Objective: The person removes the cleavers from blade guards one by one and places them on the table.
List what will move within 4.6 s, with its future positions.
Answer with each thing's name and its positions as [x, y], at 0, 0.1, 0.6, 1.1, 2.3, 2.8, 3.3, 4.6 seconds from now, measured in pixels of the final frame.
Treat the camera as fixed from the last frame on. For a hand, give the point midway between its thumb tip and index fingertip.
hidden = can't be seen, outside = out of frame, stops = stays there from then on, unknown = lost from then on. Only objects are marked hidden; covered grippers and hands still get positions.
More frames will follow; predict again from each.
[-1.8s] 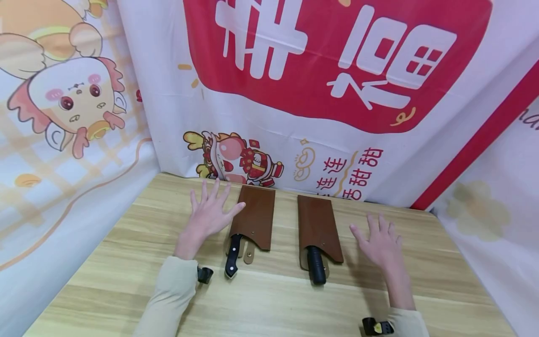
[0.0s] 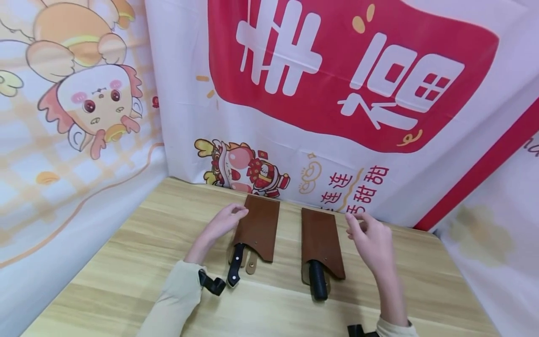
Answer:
right hand: [343, 215] [340, 214] [323, 215] [312, 219] [280, 233] [273, 238] [269, 241] [252, 259]

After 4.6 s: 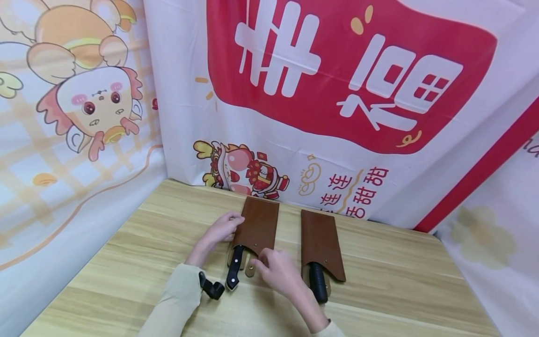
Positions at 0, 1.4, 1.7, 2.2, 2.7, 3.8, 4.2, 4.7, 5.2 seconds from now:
silver cleaver with riveted black handle: [235, 267] [245, 273] [246, 273] [249, 278] [255, 270] [275, 222] [286, 220] [288, 221] [288, 217]
brown leather blade guard: [257, 229] [260, 233] [263, 234] [265, 238] [249, 226] [236, 195] [241, 195] [243, 197] [238, 195]
left hand: [239, 218] [242, 228] [244, 229] [247, 232] [237, 215] [217, 193] [210, 184] [217, 188] [214, 189]
right hand: [251, 262] [239, 287] [240, 288] [242, 296] [255, 283] [289, 223] [300, 220] [304, 219] [316, 217]

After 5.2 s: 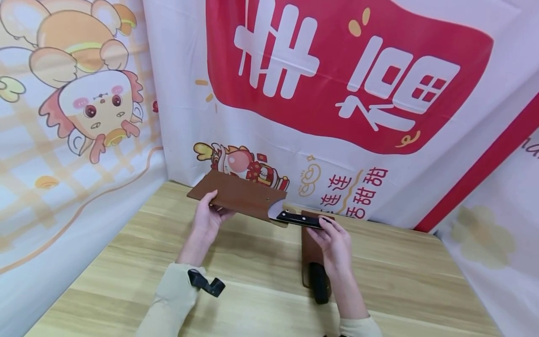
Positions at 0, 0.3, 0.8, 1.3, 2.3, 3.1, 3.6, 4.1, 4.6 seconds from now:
silver cleaver with riveted black handle: [288, 217] [290, 214] [297, 209] [305, 207] [325, 194] [292, 207] [286, 214] [277, 221] [282, 204]
brown leather blade guard: [238, 196] [236, 195] [231, 192] [226, 191] [220, 189] [231, 203] stops
left hand: [215, 190] [215, 191] [211, 189] [207, 189] [200, 188] [212, 189] [211, 188] [213, 194] [207, 189]
right hand: [316, 217] [326, 215] [344, 215] [359, 214] [378, 221] [353, 219] [333, 226] [311, 245] [301, 242]

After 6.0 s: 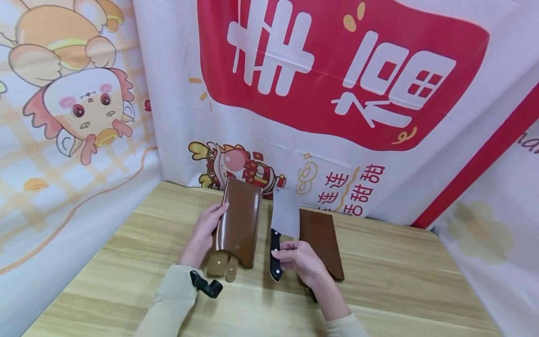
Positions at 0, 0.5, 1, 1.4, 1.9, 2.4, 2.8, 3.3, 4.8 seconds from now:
silver cleaver with riveted black handle: [284, 222] [277, 228] [277, 233] [275, 233] [274, 236] [273, 236] [276, 229] stops
left hand: [225, 203] [224, 207] [225, 210] [225, 212] [225, 218] [227, 214] [230, 210] [247, 210] [297, 222]
right hand: [271, 250] [267, 256] [266, 259] [264, 261] [265, 261] [263, 259] [273, 249] [298, 236] [334, 241]

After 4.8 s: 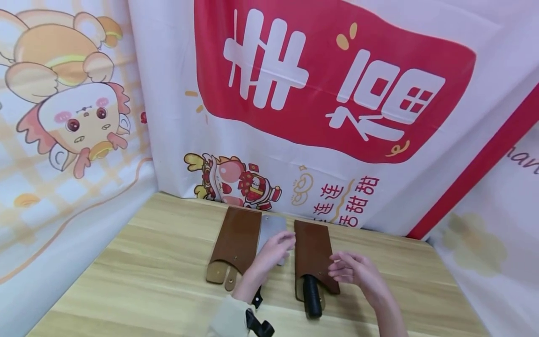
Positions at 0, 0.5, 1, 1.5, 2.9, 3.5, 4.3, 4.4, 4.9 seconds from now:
black cleaver with round black handle: [312, 295] [312, 295] [312, 295] [312, 295] [311, 291] [314, 284] [319, 272] [321, 270] [329, 264]
brown leather blade guard: [313, 253] [313, 253] [313, 253] [313, 253] [313, 253] [315, 245] [300, 226] [299, 225] [290, 223]
left hand: [292, 236] [303, 248] [301, 250] [297, 248] [295, 254] [297, 250] [285, 230] [284, 228] [278, 223]
right hand: [329, 254] [340, 263] [320, 274] [316, 279] [307, 296] [308, 288] [313, 277] [314, 275] [321, 264]

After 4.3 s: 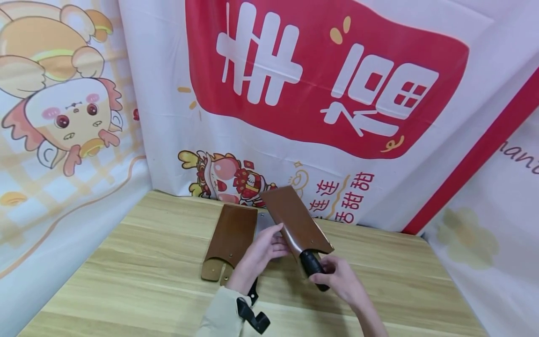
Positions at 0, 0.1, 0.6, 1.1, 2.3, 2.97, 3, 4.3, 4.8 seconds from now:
black cleaver with round black handle: [313, 267] [315, 265] [323, 259] [336, 247] [332, 243] [327, 242] [327, 242] [320, 232] [314, 223]
brown leather blade guard: [295, 222] [293, 220] [284, 219] [285, 222] [283, 216] [279, 218] [279, 218] [259, 210] [243, 204]
left hand: [281, 226] [279, 225] [273, 220] [280, 223] [280, 223] [271, 222] [270, 221] [248, 211] [232, 207]
right hand: [309, 273] [310, 270] [317, 260] [335, 244] [337, 242] [334, 242] [334, 242] [343, 237] [353, 237]

